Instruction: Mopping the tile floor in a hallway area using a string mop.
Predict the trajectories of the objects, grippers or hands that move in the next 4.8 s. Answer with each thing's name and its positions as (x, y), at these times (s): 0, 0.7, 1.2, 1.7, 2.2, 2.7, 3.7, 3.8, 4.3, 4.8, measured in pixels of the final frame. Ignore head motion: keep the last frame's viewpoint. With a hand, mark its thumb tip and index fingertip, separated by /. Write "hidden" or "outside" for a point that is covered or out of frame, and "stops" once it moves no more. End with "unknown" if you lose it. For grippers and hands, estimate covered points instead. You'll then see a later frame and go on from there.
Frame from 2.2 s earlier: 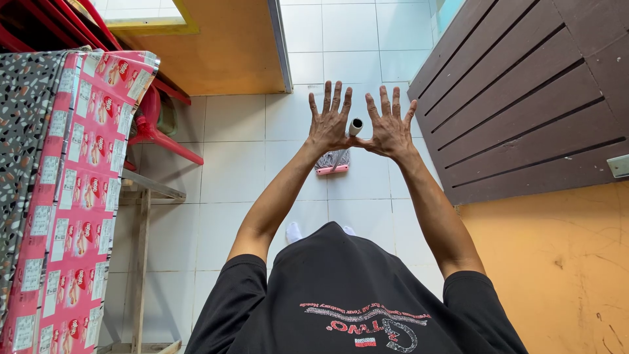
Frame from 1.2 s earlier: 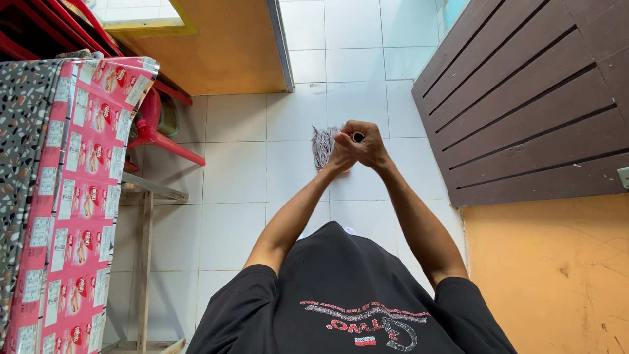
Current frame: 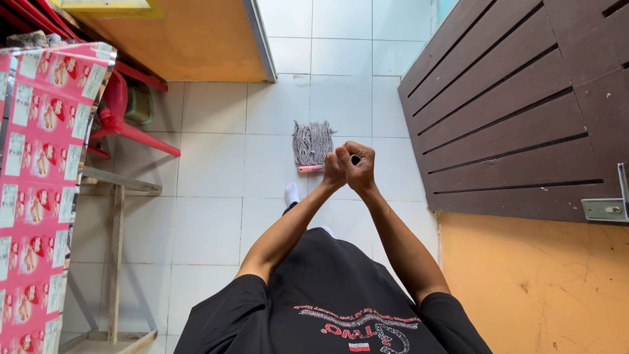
string mop with pink head and gray strands: (314, 153) (286, 107) (284, 83) (300, 73) (355, 62) (336, 26) outside outside outside outside
left hand: (357, 157)/(348, 163) (335, 114)/(325, 117) (328, 90)/(326, 92) (350, 80)/(344, 82) (394, 70)/(389, 69) (373, 42)/(370, 39) (362, 14)/(360, 16) (373, 14)/(371, 16) (412, 10)/(405, 13) (366, 3)/(369, 2)
right hand: (338, 148)/(346, 164) (298, 92)/(306, 113) (312, 71)/(311, 88) (338, 48)/(348, 66) (373, 21)/(380, 34) outside/(376, 8) outside outside outside outside

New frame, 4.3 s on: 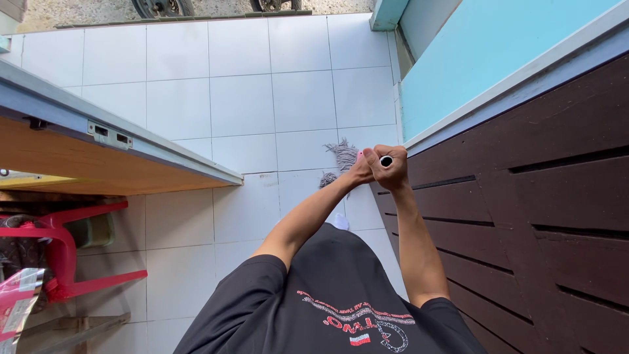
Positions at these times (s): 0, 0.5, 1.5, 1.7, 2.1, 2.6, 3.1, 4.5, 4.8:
string mop with pink head and gray strands: (345, 158) (291, 166) (322, 166) (336, 163) (321, 165) (267, 179) (293, 174) (268, 173) (290, 178)
left hand: (390, 166)/(383, 165) (337, 168)/(341, 164) (373, 172)/(369, 169) (384, 169)/(376, 168) (363, 173)/(359, 171) (317, 176)/(317, 176) (352, 176)/(355, 175) (324, 179)/(327, 174) (349, 181)/(352, 177)
right hand: (365, 149)/(376, 165) (336, 158)/(346, 173) (358, 153)/(365, 173) (364, 153)/(376, 172) (364, 156)/(375, 172) (327, 165)/(331, 181) (356, 161)/(363, 181) (331, 171)/(329, 180) (354, 174)/(359, 188)

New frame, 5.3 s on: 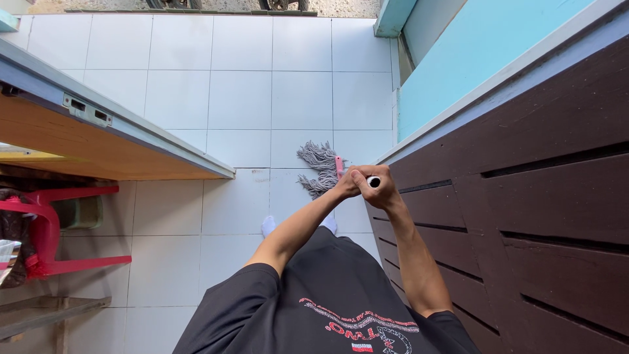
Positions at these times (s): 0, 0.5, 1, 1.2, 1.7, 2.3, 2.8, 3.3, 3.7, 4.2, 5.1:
string mop with pink head and gray strands: (328, 169) (304, 168) (247, 164) (249, 166) (311, 165) (291, 161) (234, 167) (247, 179) (299, 184) (326, 181) (239, 193)
left hand: (374, 180)/(372, 177) (348, 180)/(347, 177) (308, 175)/(306, 173) (318, 171)/(315, 174) (364, 180)/(365, 175) (340, 175)/(344, 168) (302, 164)/(303, 167) (316, 183)/(313, 183) (359, 193)/(360, 187) (369, 194)/(366, 193) (302, 192)/(304, 186)
right hand: (355, 172)/(353, 176) (340, 171)/(353, 184) (306, 169)/(304, 177) (317, 166)/(318, 180) (346, 168)/(351, 178) (325, 164)/(339, 177) (296, 163)/(299, 176) (314, 174)/(316, 190) (349, 186)/(348, 195) (346, 189)/(351, 199) (300, 181)/(307, 195)

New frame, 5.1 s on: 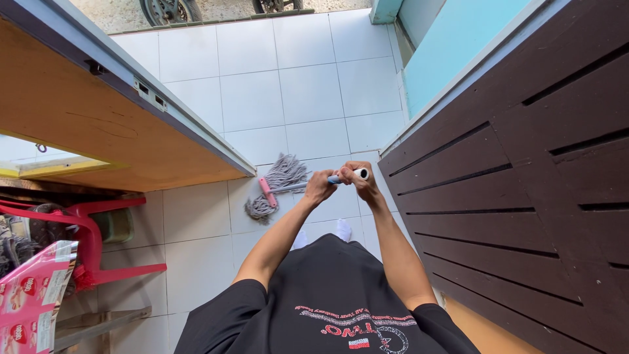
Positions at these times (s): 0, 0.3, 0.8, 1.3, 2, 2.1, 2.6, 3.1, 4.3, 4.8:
string mop with pink head and gray strands: (278, 189) (271, 191) (334, 179) (345, 177) (279, 196) (272, 201) (287, 207) (360, 194) (267, 220) (271, 222)
left hand: (336, 183)/(337, 177) (333, 178)/(330, 180) (383, 182)/(381, 180) (387, 185)/(382, 183) (340, 189)/(332, 197) (337, 190)/(329, 198) (362, 190)/(357, 198) (405, 194)/(406, 190) (332, 210)/(328, 214) (343, 209)/(337, 219)
right hand: (342, 168)/(349, 181) (339, 170)/(345, 184) (372, 172)/(384, 183) (366, 179)/(381, 189) (337, 192)/(345, 203) (339, 195)/(347, 207) (370, 194)/(376, 206) (396, 198)/(396, 202) (334, 220)/(343, 231) (344, 225)/(354, 236)

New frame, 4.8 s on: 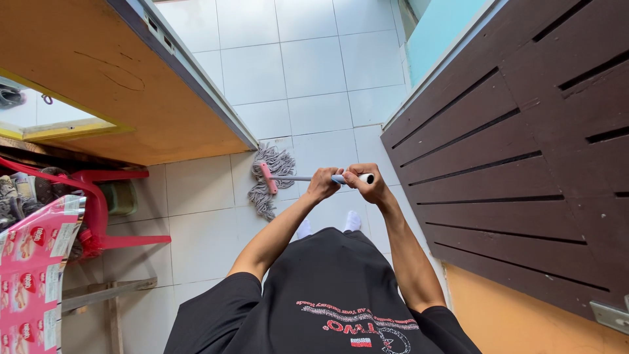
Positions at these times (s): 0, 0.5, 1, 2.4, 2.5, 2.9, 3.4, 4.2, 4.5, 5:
string mop with pink head and gray strands: (273, 178) (341, 172) (358, 165) (302, 201) (318, 201) (339, 198) (283, 208) (259, 220) (319, 203) (319, 203)
left hand: (343, 169)/(337, 180) (398, 177)/(399, 171) (396, 179)/(390, 175) (370, 197)/(367, 194) (379, 198)/(377, 193) (390, 197)/(386, 194) (339, 208)/(340, 204) (338, 205)/(334, 210) (376, 199)/(378, 194) (367, 205)/(367, 199)
right hand: (345, 174)/(356, 185) (394, 169)/(400, 181) (386, 175)/(397, 184) (369, 202)/(378, 214) (371, 202)/(382, 212) (382, 205)/(392, 214) (338, 214)/(346, 224) (334, 217)/(344, 228) (360, 207)/(365, 214) (357, 213)/(367, 221)

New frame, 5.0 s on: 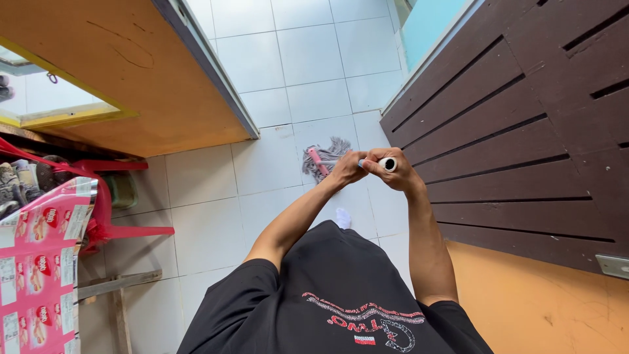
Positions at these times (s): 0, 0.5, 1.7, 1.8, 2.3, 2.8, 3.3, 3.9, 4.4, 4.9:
string mop with pink head and gray strands: (324, 162) (247, 194) (341, 183) (340, 183) (290, 198) (217, 216) (255, 209) (306, 196) (242, 216) (207, 225)
left hand: (371, 166)/(370, 162) (308, 184)/(305, 186) (377, 186)/(376, 183) (377, 188)/(375, 185) (338, 200)/(337, 194) (287, 205)/(285, 209) (326, 203)/(330, 200) (355, 202)/(355, 198) (301, 210)/(304, 207) (284, 210)/(283, 215)
right hand: (364, 163)/(373, 172) (306, 187)/(317, 196) (358, 190)/(365, 192) (359, 186)/(367, 190) (322, 207)/(336, 214) (289, 210)/(297, 221) (314, 211)/(324, 219) (330, 209)/(343, 217) (297, 215)/(307, 223) (283, 216)/(292, 228)

